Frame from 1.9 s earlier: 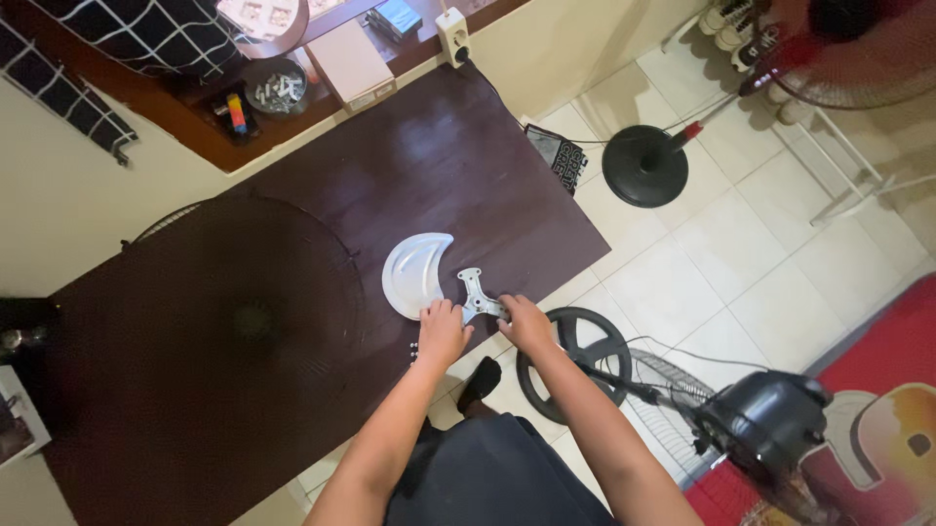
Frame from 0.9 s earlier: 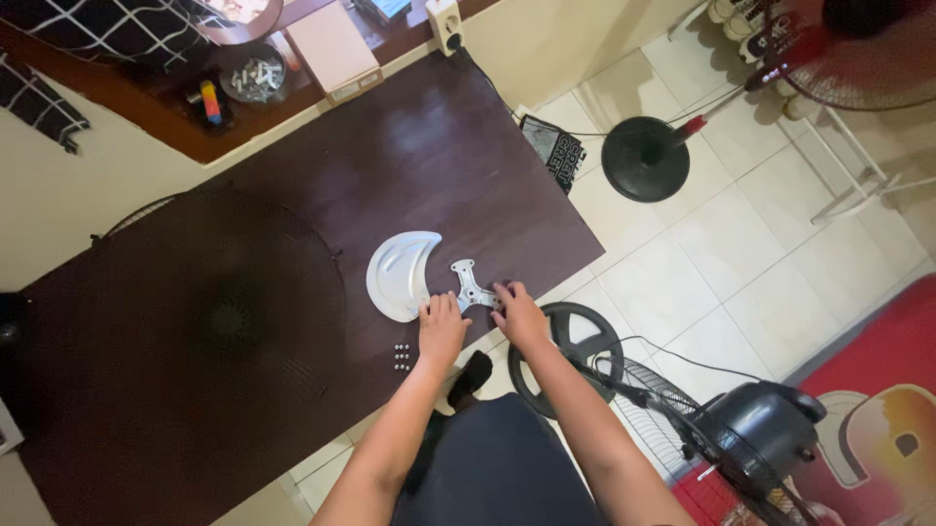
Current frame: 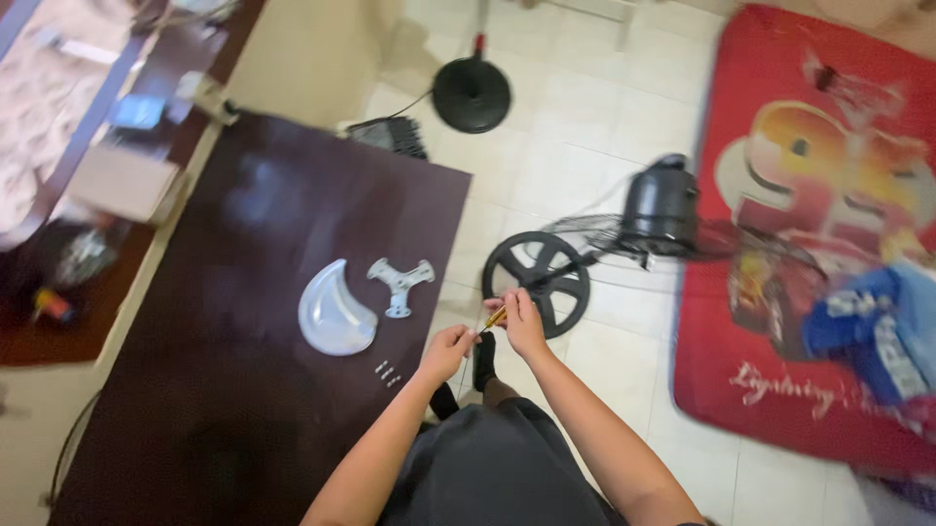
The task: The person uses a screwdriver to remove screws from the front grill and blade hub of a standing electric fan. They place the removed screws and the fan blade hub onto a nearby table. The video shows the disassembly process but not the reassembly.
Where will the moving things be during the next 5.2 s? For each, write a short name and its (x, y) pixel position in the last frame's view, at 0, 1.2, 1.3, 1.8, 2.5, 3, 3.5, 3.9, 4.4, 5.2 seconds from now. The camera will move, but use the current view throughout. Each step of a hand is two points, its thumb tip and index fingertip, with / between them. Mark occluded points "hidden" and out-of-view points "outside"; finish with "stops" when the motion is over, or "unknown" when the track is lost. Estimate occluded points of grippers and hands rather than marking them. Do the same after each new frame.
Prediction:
yellow-handled screwdriver: (493, 319) (629, 329) (642, 322) (654, 300) (656, 287) (657, 288) (656, 288) (654, 283) stops
left hand: (472, 330)/(475, 344) (628, 292)/(631, 293) (634, 291)/(634, 289) (661, 263)/(652, 224) (602, 226)/(612, 210) (605, 220)/(610, 211) (602, 221)/(610, 209) (607, 221)/(611, 212) (602, 228)/(613, 218) (621, 221)/(615, 218)
right hand: (510, 295)/(502, 301) (634, 342)/(624, 335) (645, 335)/(635, 328) (649, 315)/(647, 317) (651, 296)/(647, 305) (651, 295)/(646, 303) (649, 294)/(645, 302) (655, 289)/(646, 298) (645, 281)/(644, 297) (644, 278)/(643, 296)

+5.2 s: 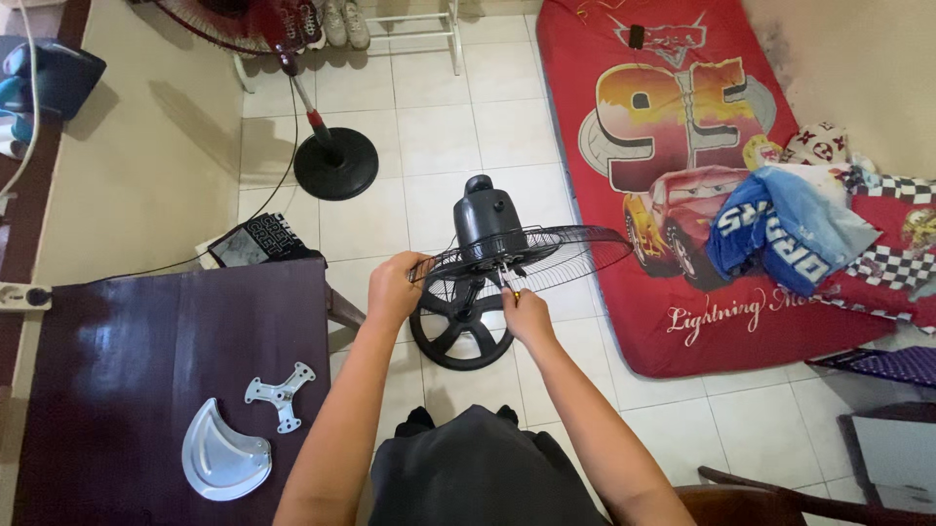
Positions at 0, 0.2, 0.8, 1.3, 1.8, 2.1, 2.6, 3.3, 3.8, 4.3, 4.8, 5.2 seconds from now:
yellow-handled screwdriver: (512, 289) (516, 305) (510, 300) (512, 297) (519, 295) (510, 299) (519, 302) (514, 306) (521, 308) (513, 303) (516, 318) (519, 308)
right hand: (506, 289)/(516, 304) (522, 297)/(507, 311) (513, 305)/(506, 314) (514, 298)/(508, 298) (526, 297)/(523, 304) (509, 306)/(510, 310) (525, 298)/(518, 308) (515, 307)/(518, 310) (523, 303)/(514, 312) (514, 297)/(513, 309) (518, 310)/(513, 314) (526, 303)/(512, 314)

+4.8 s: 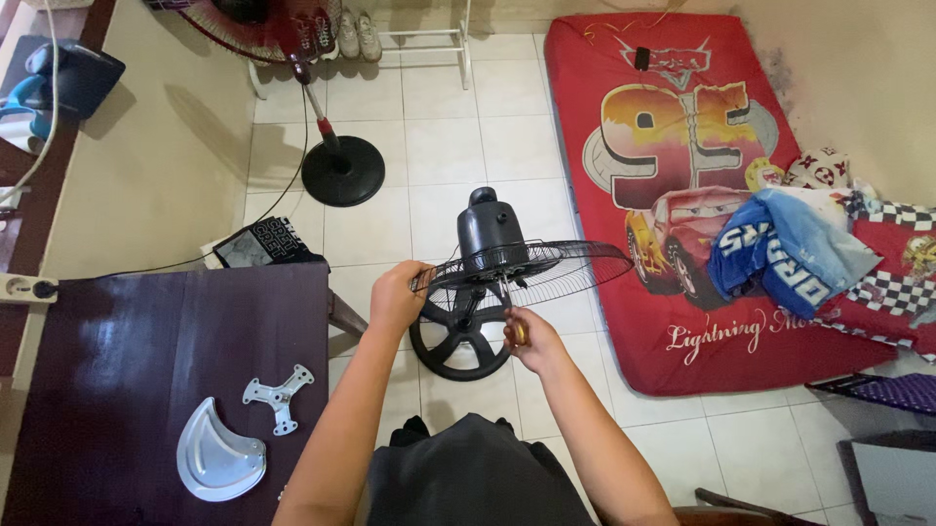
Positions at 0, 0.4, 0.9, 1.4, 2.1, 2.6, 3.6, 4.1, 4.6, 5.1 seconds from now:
yellow-handled screwdriver: (515, 320) (518, 311) (508, 319) (510, 310) (508, 315) (510, 313) (522, 319) (523, 321) (527, 314) (495, 322)
small metal screw: hidden hidden hidden hidden hidden hidden hidden hidden (505, 286) (481, 330)
left hand: (430, 273)/(429, 268) (427, 270)/(426, 265) (427, 271)/(426, 268) (438, 290)/(417, 272) (492, 283)/(498, 284) (508, 284)/(507, 290) (506, 269)/(507, 272) (502, 270)/(503, 272) (496, 282)/(500, 281) (482, 339)/(482, 331)
right hand: (517, 312)/(511, 316) (525, 306)/(510, 317) (510, 311)/(513, 317) (516, 309)/(496, 312) (512, 305)/(508, 308) (514, 301)/(503, 309) (518, 310)/(516, 314) (517, 318)/(517, 317) (524, 324)/(527, 323) (490, 330)/(488, 324)

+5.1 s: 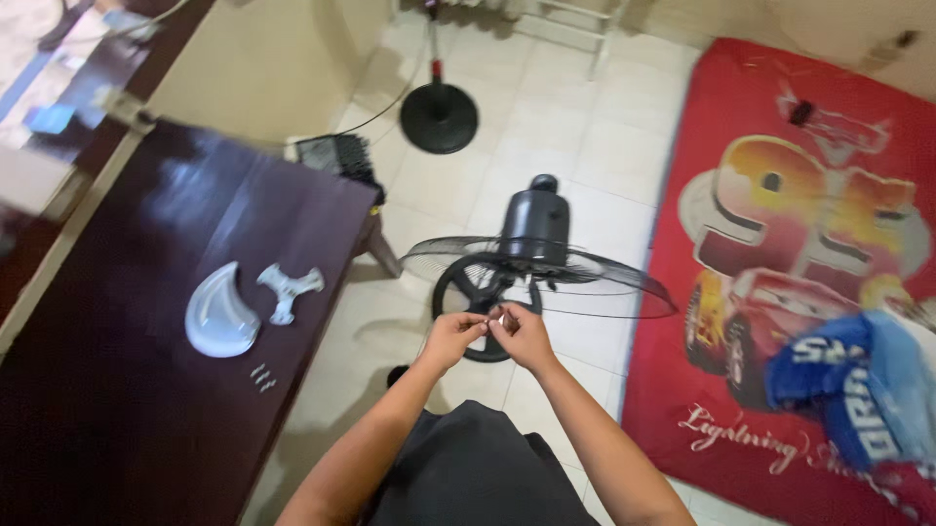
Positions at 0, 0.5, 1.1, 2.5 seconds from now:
yellow-handled screwdriver: (502, 319) (402, 353) (298, 379) (233, 352)
small metal screw: (487, 320) (398, 351) (300, 380) hidden
left hand: (484, 328)/(488, 321) (404, 355)/(406, 353) (308, 386)/(306, 386) (239, 389)/(231, 370)
right hand: (493, 323)/(494, 317) (396, 356)/(389, 351) (292, 387)/(280, 383) (239, 354)/(239, 350)

